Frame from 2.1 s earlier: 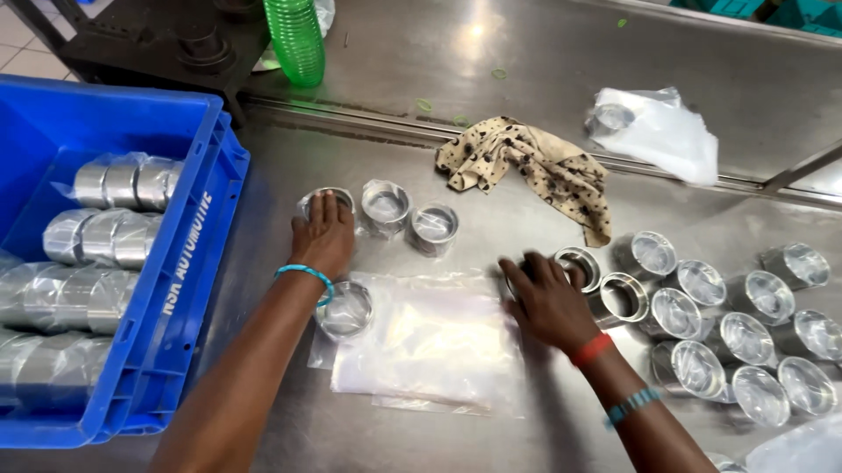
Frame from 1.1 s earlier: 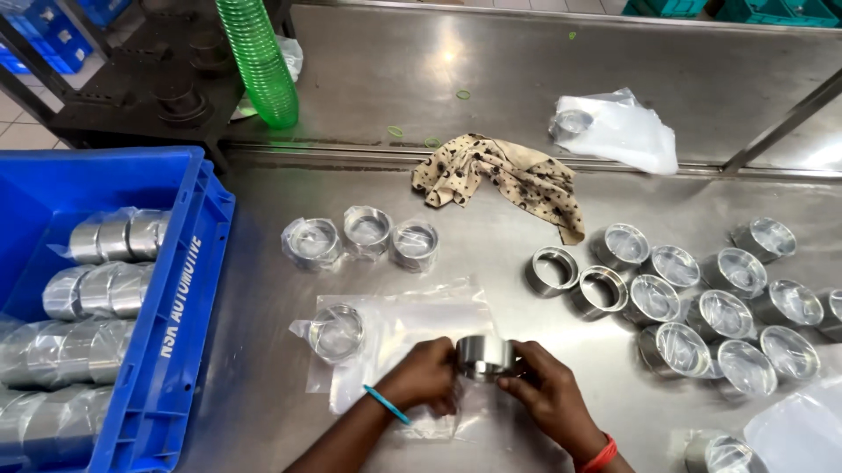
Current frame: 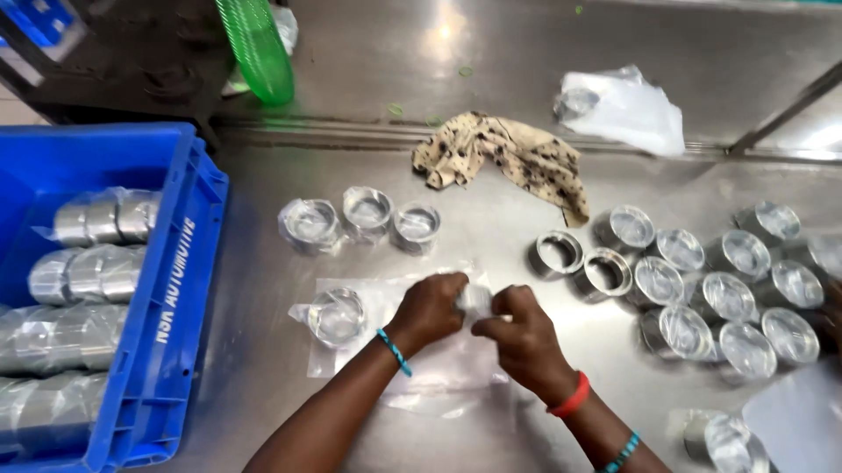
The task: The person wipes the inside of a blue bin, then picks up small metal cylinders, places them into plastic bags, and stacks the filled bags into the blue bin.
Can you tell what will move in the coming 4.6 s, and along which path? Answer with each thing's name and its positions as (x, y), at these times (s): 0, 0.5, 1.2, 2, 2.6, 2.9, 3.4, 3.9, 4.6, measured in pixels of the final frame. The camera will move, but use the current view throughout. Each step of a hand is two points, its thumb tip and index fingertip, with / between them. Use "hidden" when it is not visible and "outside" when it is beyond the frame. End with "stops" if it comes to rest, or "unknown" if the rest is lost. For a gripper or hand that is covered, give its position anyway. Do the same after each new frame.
shiny metal cylinder: (475, 304) (447, 275) (425, 174) stops
shiny metal cylinder: (556, 255) (556, 255) (583, 345) (470, 324) (476, 322) (478, 294) (354, 228) (368, 236) (368, 236)
shiny metal cylinder: (605, 273) (605, 273) (605, 273) (605, 273) (605, 273) (605, 273) (587, 277) (608, 358) (467, 325)
clear plastic bag: (475, 304) (451, 277) (426, 174) stops
clear plastic bag: hidden (427, 347) (415, 343) (439, 345) (478, 327) (478, 294) (420, 263) (370, 236) (370, 236)
clear plastic bag: hidden hidden hidden hidden hidden hidden (407, 343) (418, 344) (439, 344)
left hand: (464, 317)/(465, 290) (447, 284)/(436, 266) (504, 350)/(477, 332) (451, 322)/(447, 322) (473, 332)/(473, 295) (478, 313)/(471, 289) (381, 248)/(389, 221) (493, 352)/(466, 338) (448, 316)/(444, 316)
right hand: (497, 327)/(480, 324) (489, 309)/(487, 270) (584, 344)/(585, 315) (480, 347)/(478, 300) (497, 330)/(481, 308) (489, 336)/(480, 309) (555, 300)/(575, 256) (610, 361)/(615, 330) (478, 350)/(475, 306)

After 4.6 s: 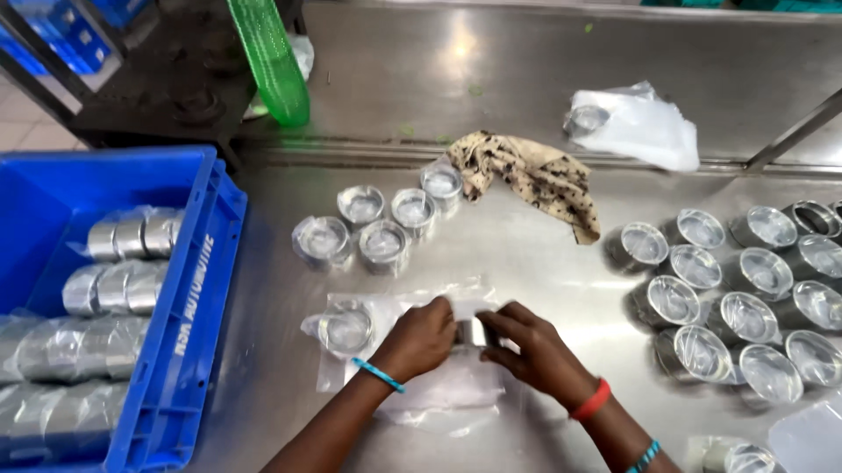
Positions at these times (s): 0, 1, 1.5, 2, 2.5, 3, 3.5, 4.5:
shiny metal cylinder: (474, 332) (500, 306) (497, 258) (495, 268) (491, 259) (469, 248) (480, 255) outside
bagged metal cylinder: (695, 355) (695, 355) (660, 354) (510, 272) (504, 263) (490, 251) (492, 257) outside
bagged metal cylinder: (639, 246) (639, 246) (639, 246) (639, 246) (583, 249) (513, 252) (504, 257) outside
bagged metal cylinder: (668, 301) (668, 301) (668, 301) (668, 301) (668, 301) (641, 299) (517, 252) outside
clear plastic bag: (447, 352) (491, 308) (493, 259) hidden hidden hidden hidden hidden
left hand: (455, 324)/(452, 325) (498, 332)/(494, 307) (487, 268)/(494, 242) (481, 310)/(520, 232) (489, 290)/(518, 215) (486, 292)/(502, 189) (468, 299)/(490, 238) outside/(11, 218)
right hand: (485, 358)/(482, 314) (505, 341)/(499, 320) (645, 388)/(675, 320) (495, 305)/(516, 245) (570, 277)/(571, 231) (643, 338)/(623, 279) (510, 292)/(507, 232) (79, 293)/(19, 176)

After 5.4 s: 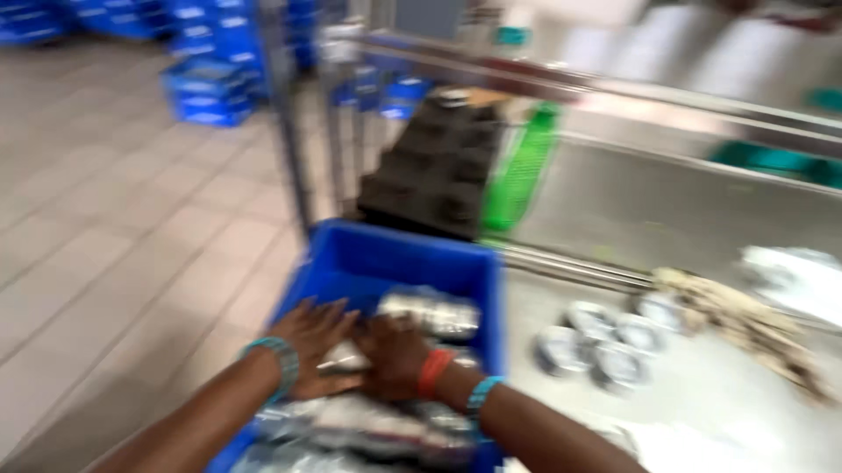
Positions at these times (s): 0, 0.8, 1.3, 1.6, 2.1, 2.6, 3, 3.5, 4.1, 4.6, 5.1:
bagged metal cylinder: (637, 335) (637, 335) (637, 335) (637, 335) (637, 335) (659, 381) (744, 386) (752, 422) (667, 377) (350, 293) (371, 311)
shiny metal cylinder: (618, 365) (618, 365) (618, 365) (618, 365) (630, 358) (637, 379) (726, 385) (740, 418) (656, 377) (339, 293) (360, 310)
bagged metal cylinder: hidden outside outside outside (637, 352) (674, 367) (703, 379) (723, 415) (637, 374) (328, 294) hidden
bagged metal cylinder: hidden outside outside outside (787, 403) (779, 397) (773, 392) (770, 426) (688, 379) (363, 293) hidden
left hand: (359, 382)/(350, 309) (662, 423)/(709, 362) outside outside (667, 396)/(642, 338) (646, 409)/(655, 365) (744, 415)/(702, 366) (726, 455)/(744, 383) (632, 404)/(653, 349) (322, 314)/(349, 263) (363, 334)/(363, 271)
right hand: (352, 388)/(354, 327) outside outside outside (782, 434)/(770, 380) (667, 388)/(644, 351) (750, 411)/(743, 367) (763, 458)/(755, 381) (663, 412)/(673, 328) (352, 324)/(353, 251) (369, 339)/(372, 289)

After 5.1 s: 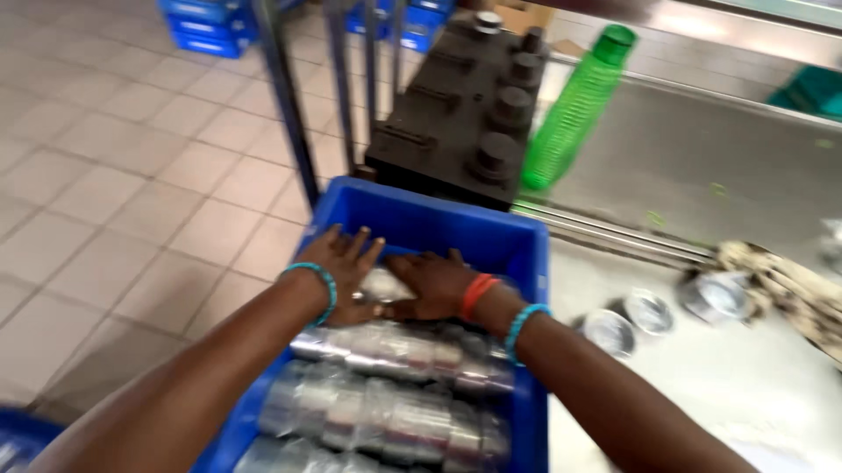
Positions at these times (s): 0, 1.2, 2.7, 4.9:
bagged metal cylinder: (605, 334) (608, 342) (578, 252) (577, 308)
bagged metal cylinder: (647, 311) (623, 315) (553, 227) (574, 290)
bagged metal cylinder: (385, 284) (405, 293) (405, 293) hidden
left hand: (377, 311)/(376, 235) (501, 335)/(499, 293) (517, 244)/(545, 246) outside/(797, 427)
right hand: (384, 317)/(387, 256) (591, 365)/(593, 303) (557, 288)/(556, 204) outside

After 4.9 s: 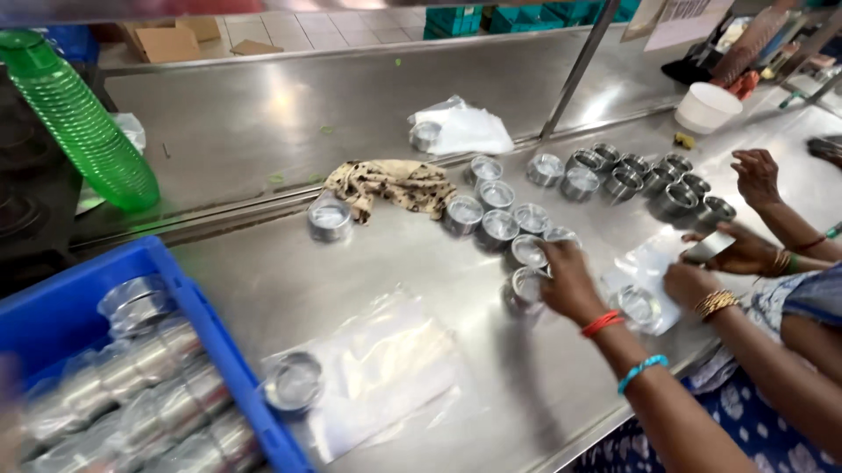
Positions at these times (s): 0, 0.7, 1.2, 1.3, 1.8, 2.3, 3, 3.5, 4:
bagged metal cylinder: (529, 286) (533, 309) (482, 276) (448, 283) (59, 349) (18, 329) (75, 343) (84, 347) (71, 355)
bagged metal cylinder: hidden (581, 274) (513, 269) (480, 263) (29, 342) (5, 332) hidden hidden hidden
bagged metal cylinder: hidden (542, 257) hidden hidden hidden hidden hidden (531, 248) (525, 222)
left hand: (183, 445)/(146, 336) (533, 331)/(540, 289) (497, 287)/(458, 261) (468, 287)/(430, 266) (32, 359)/(83, 342) (45, 385)/(3, 328) (97, 383)/(89, 343) (80, 393)/(45, 348) (69, 409)/(45, 367)
right hand: (538, 285)/(530, 247) (573, 298)/(577, 257) (509, 301)/(515, 251) (474, 297)/(485, 244) (67, 387)/(13, 315) (56, 377)/outside (111, 405)/(68, 375) (501, 262)/(530, 227) (505, 243)/(522, 205)

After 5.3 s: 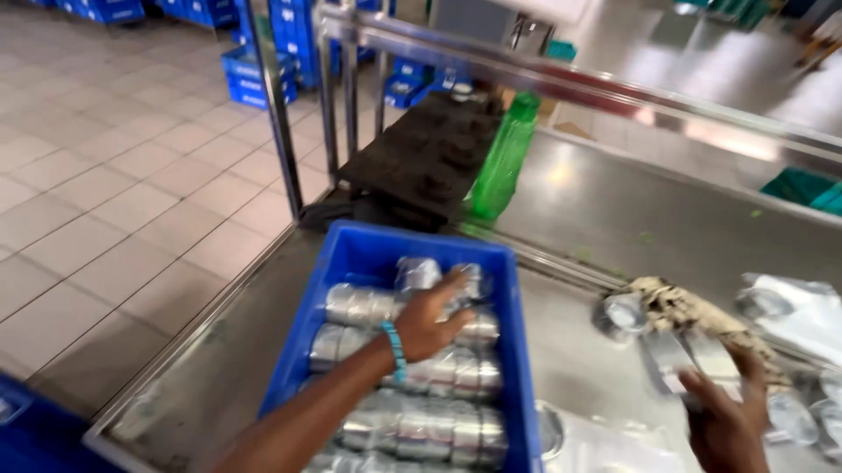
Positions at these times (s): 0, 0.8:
bagged metal cylinder: (710, 360) (380, 250)
bagged metal cylinder: (668, 360) (365, 248)
left hand: (464, 317)/(460, 273) (361, 279)/(361, 238)
right hand: (683, 382)/(691, 366) (381, 263)/(374, 239)

